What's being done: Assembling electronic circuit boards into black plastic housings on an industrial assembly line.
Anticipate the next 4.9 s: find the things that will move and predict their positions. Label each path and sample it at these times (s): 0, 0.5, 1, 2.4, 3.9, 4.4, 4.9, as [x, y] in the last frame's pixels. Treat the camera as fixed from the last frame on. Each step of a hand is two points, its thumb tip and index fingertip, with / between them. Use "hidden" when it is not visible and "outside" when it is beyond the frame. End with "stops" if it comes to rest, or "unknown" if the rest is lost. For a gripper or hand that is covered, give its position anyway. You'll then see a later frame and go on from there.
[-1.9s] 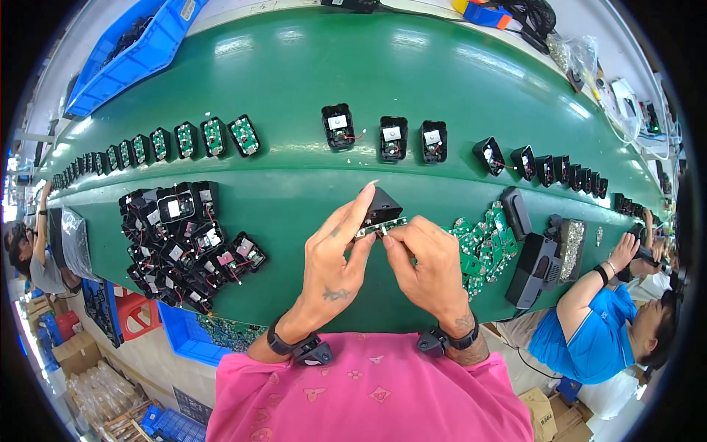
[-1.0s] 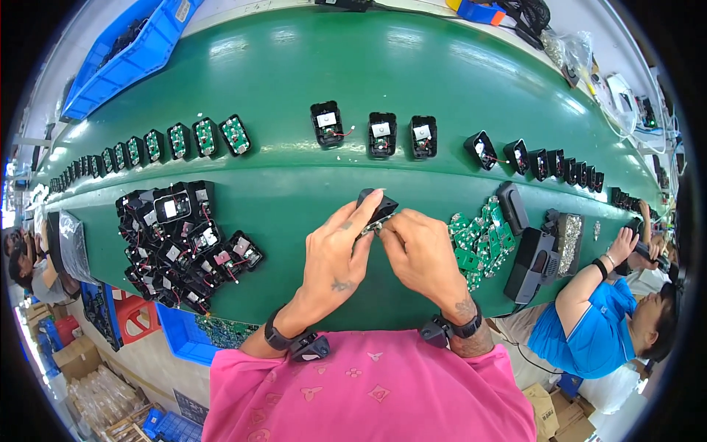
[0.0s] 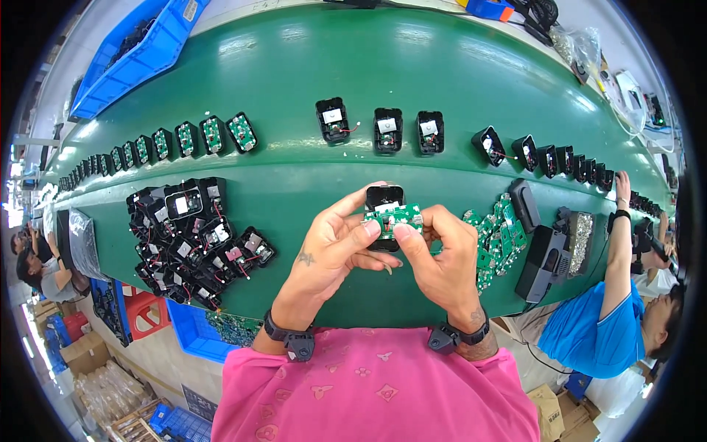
black plastic housing: [384, 206] [396, 231] [403, 230] [403, 199] [397, 202] [401, 203] [387, 201]
green circuit board: [393, 220] [405, 260] [409, 251] [396, 223] [396, 205] [401, 204] [385, 197]
left hand: [378, 224]/[381, 188] [392, 267]/[389, 225] [368, 219]/[399, 210] [389, 220]/[386, 179] [383, 204]/[382, 183] [390, 205]/[386, 186] [367, 207]/[369, 186]
right hand: [397, 230]/[416, 236] [406, 253]/[419, 251] [410, 255]/[440, 262] [402, 229]/[409, 237] [401, 209]/[398, 183] [403, 205]/[402, 183] [377, 213]/[387, 176]

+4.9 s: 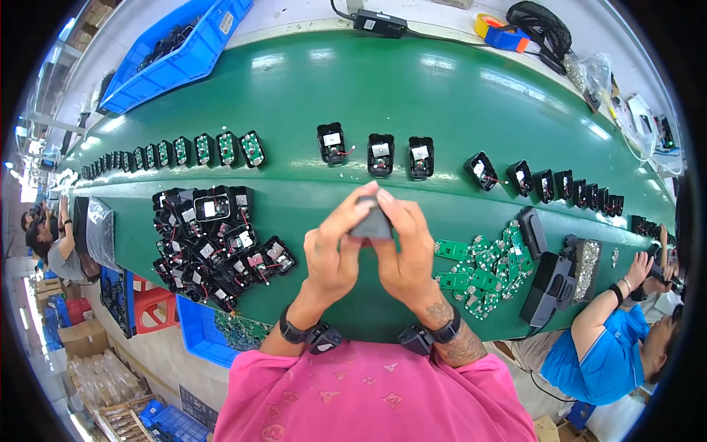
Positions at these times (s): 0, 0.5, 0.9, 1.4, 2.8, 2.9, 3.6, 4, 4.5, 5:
black plastic housing: [371, 220] [372, 208] [349, 186] [296, 135] stops
green circuit board: [377, 216] [364, 209] [341, 186] [294, 134] stops
black plastic housing: [331, 144] [331, 144] [331, 144] [331, 144] [401, 222] [401, 222] [428, 230] [427, 233] [428, 222] [425, 221]
green circuit board: hidden hidden hidden hidden [431, 238] [428, 241] [420, 250] [420, 247] [427, 238] [425, 241]
left hand: [359, 224]/[360, 204] [358, 203]/[372, 194] [333, 182]/[350, 176] [287, 128]/[283, 114] [414, 253]/[412, 244] [414, 252]/[412, 243] [420, 255]/[411, 208] [422, 253]/[415, 214] [424, 240]/[408, 200] [418, 242]/[404, 200]
right hand: [370, 231]/[377, 197] [401, 225]/[397, 192] [435, 267]/[435, 242] [456, 264]/[458, 238] [444, 234]/[433, 230] [442, 236]/[431, 232] [435, 247]/[438, 240] [425, 256]/[423, 243] [442, 245]/[442, 241] [435, 256]/[437, 255]

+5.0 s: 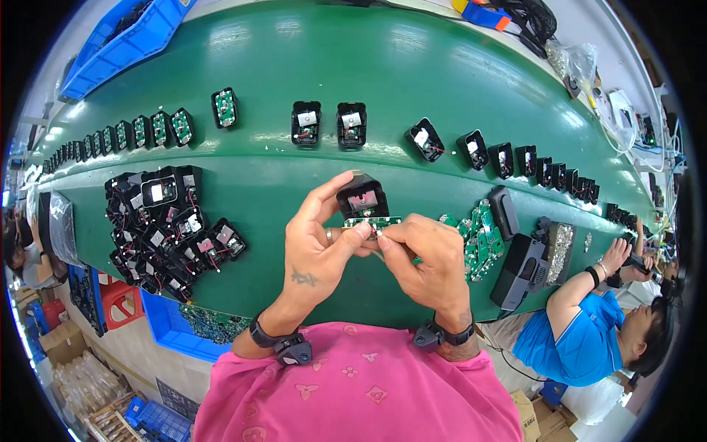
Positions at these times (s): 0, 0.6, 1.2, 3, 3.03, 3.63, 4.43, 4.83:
black plastic housing: [362, 200] [372, 203] [382, 206] [380, 203] [385, 203] [384, 219] [392, 211] [386, 220]
green circuit board: [372, 222] [378, 229] [386, 234] [388, 227] [392, 228] [400, 257] [399, 226] [389, 226]
left hand: [363, 224]/[348, 174] [368, 230]/[350, 179] [374, 236]/[363, 182] [377, 237]/[371, 181] [378, 236]/[372, 180] [369, 230]/[375, 197] [373, 231]/[375, 187] [375, 216]/[372, 197]
right hand: [385, 240]/[387, 239] [388, 241]/[391, 243] [393, 245]/[396, 246] [399, 224]/[403, 216] [397, 228]/[402, 217] [383, 239]/[390, 241] [400, 230]/[402, 241] [397, 228]/[400, 228]

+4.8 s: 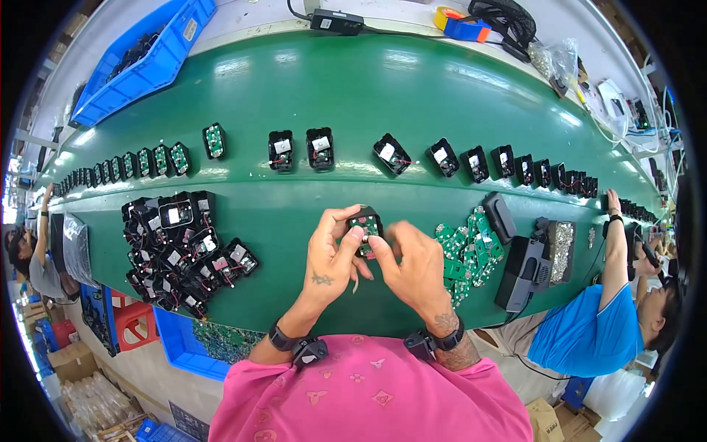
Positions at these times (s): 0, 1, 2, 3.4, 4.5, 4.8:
black plastic housing: [366, 229] [253, 139] stops
green circuit board: [366, 233] [253, 139] stops
black plastic housing: [281, 150] [281, 150] [348, 226] [388, 227] [396, 221] [397, 222]
green circuit board: hidden hidden [418, 261] [387, 239] [395, 235] [397, 236]
left hand: [359, 228]/[357, 211] [243, 135]/[245, 123] [327, 246]/[341, 206] [383, 253]/[369, 204] [382, 244]/[379, 202] [382, 247]/[382, 204]
right hand: [381, 238]/[385, 237] [402, 197]/[401, 184] [426, 270]/[424, 261] [400, 237]/[401, 227] [405, 245]/[408, 241] [408, 247]/[411, 242]

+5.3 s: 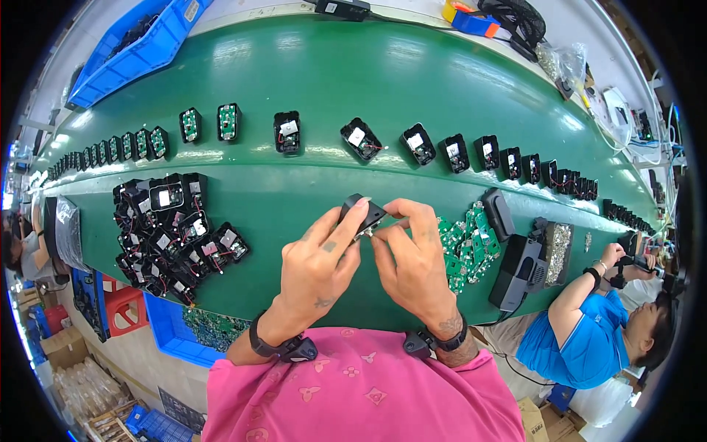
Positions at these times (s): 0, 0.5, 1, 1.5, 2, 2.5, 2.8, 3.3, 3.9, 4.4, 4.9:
black plastic housing: [362, 215] [361, 223] [366, 221] [373, 198] [392, 218] [363, 237] [376, 240] [372, 235] [336, 213] [253, 188] [247, 172]
green circuit board: [368, 230] [368, 232] [374, 227] [374, 211] [393, 237] [369, 256] [377, 243] [372, 238] [335, 213] [254, 189] [246, 172]
left hand: [349, 240]/[363, 201] [357, 245]/[364, 202] [362, 239]/[367, 201] [371, 228]/[369, 183] [379, 246]/[388, 205] [348, 256]/[354, 219] [367, 258]/[369, 221] [365, 230]/[363, 213] [327, 214]/[325, 193] [240, 179]/[254, 182] [238, 158]/[242, 152]
right hand: [379, 241]/[382, 235] [383, 241]/[383, 235] [386, 235]/[388, 231] [391, 208]/[392, 204] [396, 229]/[406, 241] [378, 256]/[386, 270] [384, 247]/[392, 257] [382, 231]/[383, 201] [340, 210]/[336, 184] [269, 188]/[260, 158] [261, 205]/[239, 133]

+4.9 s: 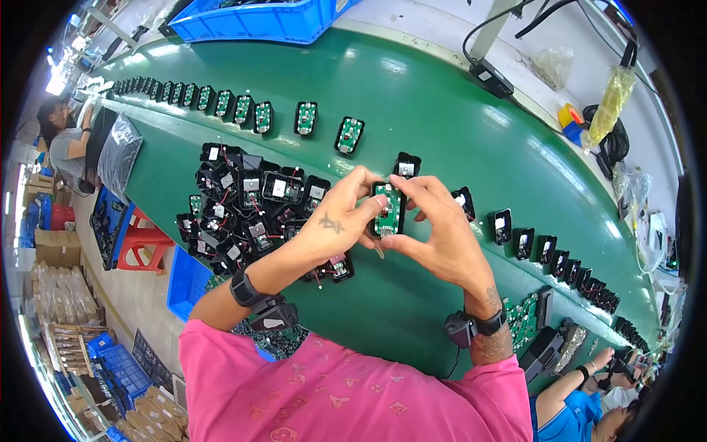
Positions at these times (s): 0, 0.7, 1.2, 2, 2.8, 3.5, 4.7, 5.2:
black plastic housing: [349, 135] [355, 137] [425, 238] [348, 137] [344, 122] stops
green circuit board: [349, 134] [355, 137] [422, 244] [348, 135] [345, 121] stops
black plastic housing: [387, 210] [380, 149] stops
green circuit board: [387, 210] [379, 149] [382, 144] stops
black plastic housing: [407, 167] [407, 167] [407, 167] [407, 167] [418, 289] [430, 301] [451, 304] [456, 299]
green circuit board: hidden hidden hidden hidden hidden [481, 337] [472, 306] [467, 310]
left hand: [382, 193]/[380, 186] [351, 160]/[359, 118] [419, 264]/[415, 199] [349, 123]/[353, 116] [418, 320]/[437, 275] [438, 312]/[443, 312] [460, 308]/[459, 307] [456, 313]/[466, 309]
right hand: [389, 245]/[396, 174] [382, 165]/[390, 128] [431, 239]/[435, 205] [421, 227]/[440, 195] [417, 317]/[431, 287] [478, 350]/[490, 335] [471, 325]/[474, 315] [472, 315]/[477, 303]

